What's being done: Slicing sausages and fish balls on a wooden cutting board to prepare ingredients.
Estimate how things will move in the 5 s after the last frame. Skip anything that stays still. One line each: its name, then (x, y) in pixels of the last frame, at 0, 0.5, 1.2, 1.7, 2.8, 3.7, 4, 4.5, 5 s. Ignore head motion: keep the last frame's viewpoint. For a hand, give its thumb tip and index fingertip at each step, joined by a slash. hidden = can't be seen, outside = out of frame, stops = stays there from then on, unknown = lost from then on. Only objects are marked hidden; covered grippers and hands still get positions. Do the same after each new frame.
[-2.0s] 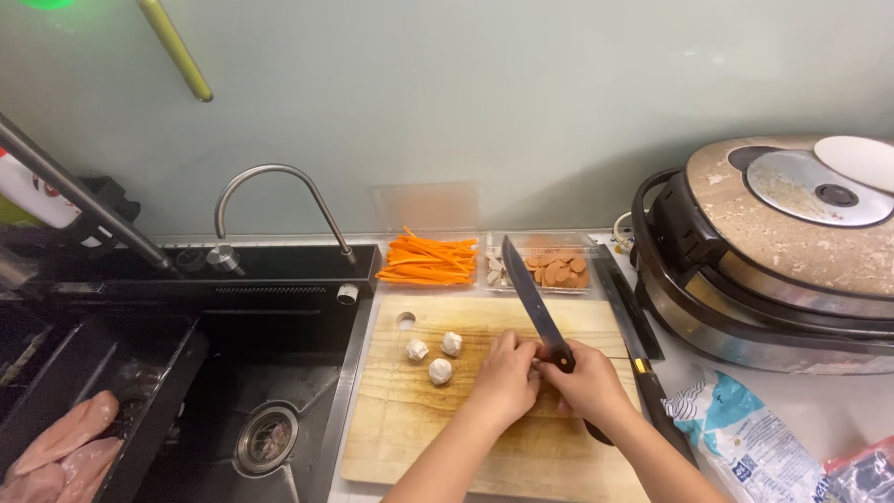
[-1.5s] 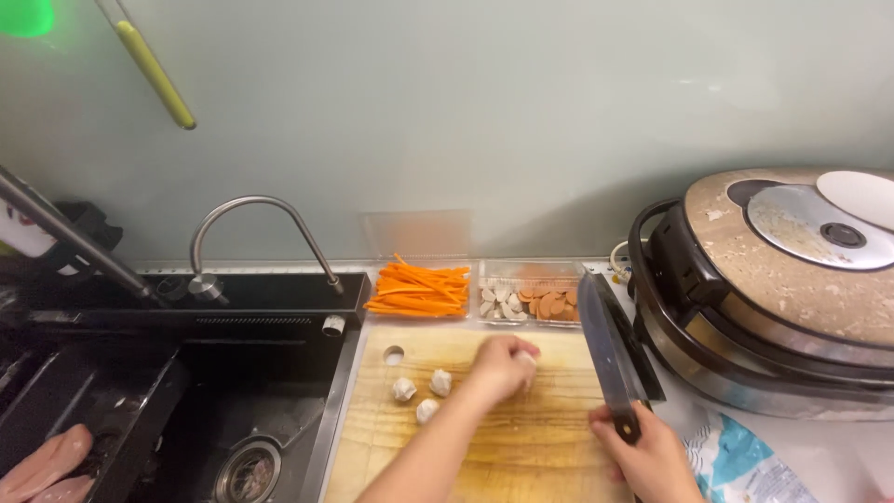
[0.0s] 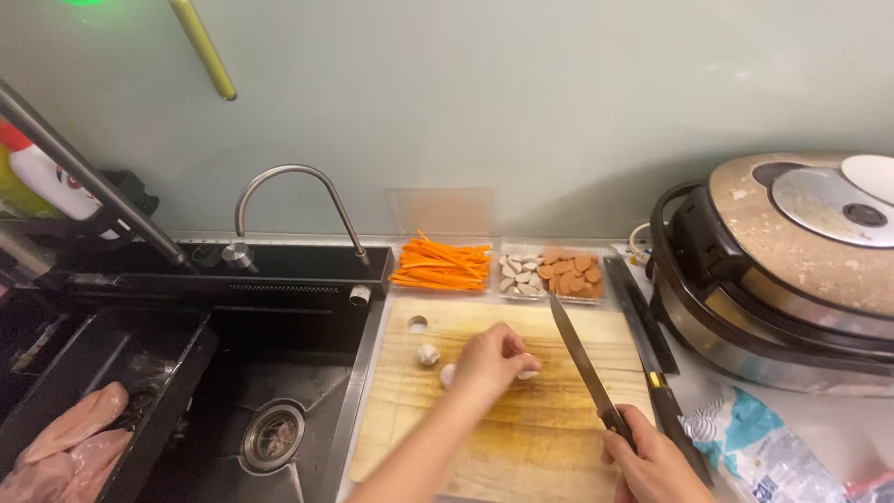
black-handled kitchen knife: (595, 387) (567, 410) (554, 412) (573, 428) (546, 425) (585, 417) (577, 415) (604, 438) (614, 397)
white fish ball: (527, 369) (527, 372) (531, 372) (533, 378) (514, 379) (532, 385) (532, 386) (531, 379) (558, 379)
left hand: (530, 361)/(519, 355) (525, 366)/(521, 364) (527, 374)/(517, 374) (525, 369)/(516, 368) (513, 374)/(508, 381) (537, 369)/(522, 371) (540, 371)/(526, 374) (532, 367)/(527, 370) (560, 393)/(565, 378)
right hand: (599, 434)/(601, 422) (580, 450)/(593, 442) (561, 444)/(585, 455) (584, 460)/(603, 483) (551, 448)/(570, 471) (598, 449)/(623, 457) (585, 443)/(609, 454) (617, 468)/(635, 485) (613, 416)/(626, 444)

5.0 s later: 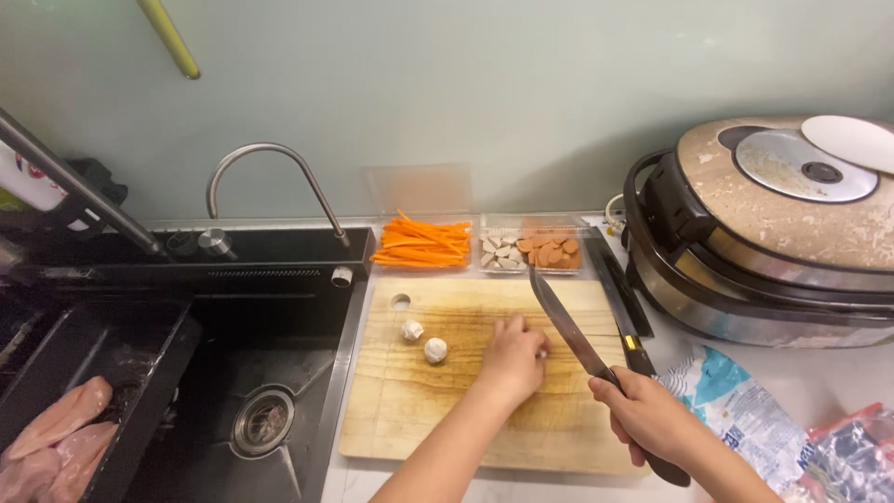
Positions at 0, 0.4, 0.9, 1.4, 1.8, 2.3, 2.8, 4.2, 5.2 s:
black-handled kitchen knife: (592, 363) (600, 355) (586, 382) (586, 375) (593, 362) (600, 365) (588, 366) (553, 387) (564, 393)
white fish ball: (539, 351) (512, 279) hidden hidden hidden hidden hidden hidden hidden
white fish ball: (412, 330) (412, 330) (412, 330) (412, 330) (412, 330) (412, 330) (412, 330) (514, 340) (498, 339)
left hand: (542, 363)/(546, 349) (522, 289)/(523, 278) (532, 251)/(532, 225) (532, 256)/(533, 224) (552, 266)/(555, 242) (567, 256)/(560, 251) (455, 290)/(452, 278) (518, 342)/(512, 339) (490, 331)/(493, 329)
right hand: (592, 381)/(605, 406) (606, 390)/(613, 403) (601, 422)/(609, 425) (599, 413)/(606, 420) (604, 405)/(611, 408) (610, 407)/(617, 414) (598, 408)/(605, 414) (558, 415)/(573, 429) (570, 421)/(583, 442)

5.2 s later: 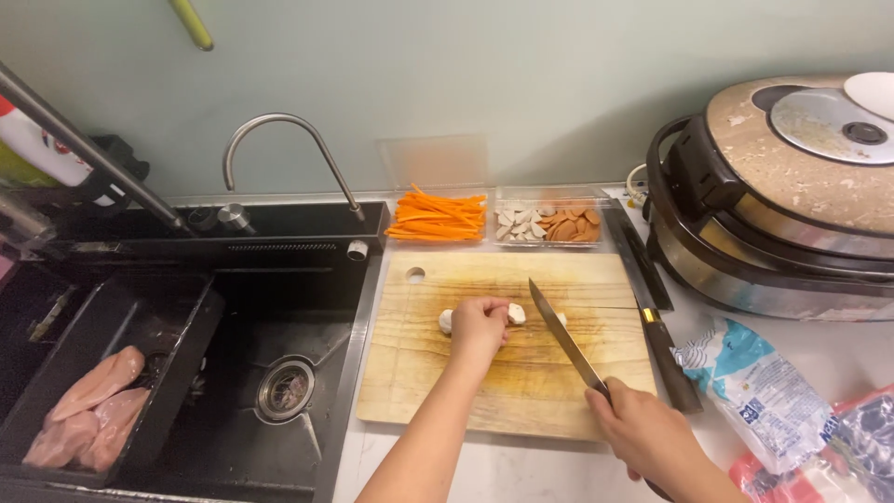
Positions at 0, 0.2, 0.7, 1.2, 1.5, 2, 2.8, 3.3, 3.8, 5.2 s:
black-handled kitchen knife: (583, 367) (564, 363) (543, 352) (591, 350) (583, 362) (568, 356) (597, 338) (580, 313) (598, 342) (548, 355)
white fish ball: (514, 314) (515, 316) (515, 313) (530, 321) (536, 326) (534, 325) (544, 319) (519, 311) hidden hidden
white fish ball: (447, 321) (447, 321) (447, 321) (447, 321) (447, 321) (447, 321) (447, 321) (447, 321) hidden (509, 320)
left hand: (507, 307)/(510, 305) (513, 310)/(511, 312) (512, 311)/(511, 315) (520, 300)/(512, 296) (539, 314)/(523, 317) (537, 314)/(522, 319) (543, 323)/(545, 313) (526, 273)/(529, 270) (542, 216)/(543, 203) (507, 316)/(504, 311)
right hand: (588, 395)/(602, 415) (568, 382)/(584, 404) (544, 368)/(565, 390) (588, 370)/(602, 398) (585, 381)/(600, 403) (567, 370)/(589, 396) (601, 358)/(606, 382) (582, 342)/(577, 366) (611, 371)/(606, 387) (551, 385)/(566, 405)

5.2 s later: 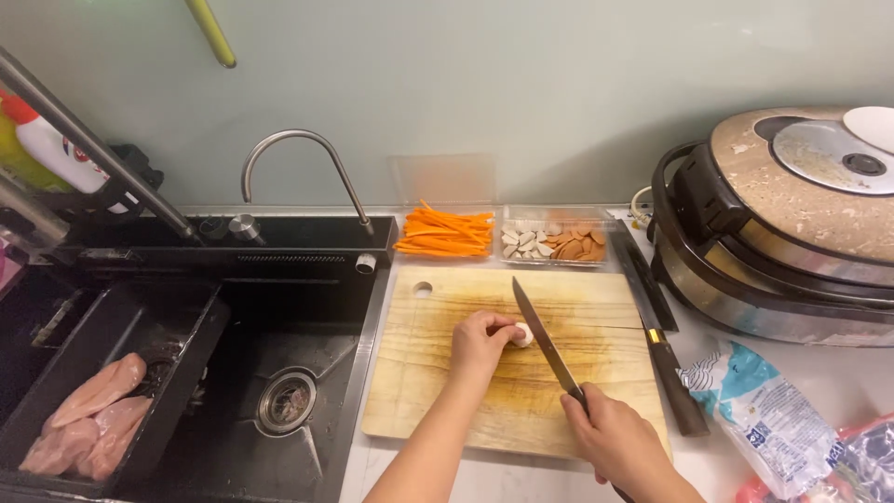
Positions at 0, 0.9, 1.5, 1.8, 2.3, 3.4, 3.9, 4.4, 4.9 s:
black-handled kitchen knife: (560, 370) (560, 387) (576, 380) (561, 373) (547, 375) (603, 360) (604, 357) (597, 364) (596, 365)
white fish ball: (521, 334) (518, 331) (504, 326) (504, 328) (511, 333) (507, 314) (542, 317) (550, 321) (553, 328)
left hand: (517, 331)/(515, 325) (520, 333)/(505, 323) (505, 320)/(498, 320) (501, 323)/(501, 323) (501, 326)/(497, 328) (510, 326)/(510, 309) (548, 315)/(540, 317) (546, 311)/(541, 319) (555, 327)/(547, 324)
right hand: (564, 400)/(578, 422) (565, 411)/(589, 433) (575, 397)/(588, 421) (559, 392)/(578, 420) (553, 402)/(579, 410) (599, 375)/(605, 396) (598, 373)/(602, 398) (590, 378)/(602, 408) (590, 379)/(602, 407)

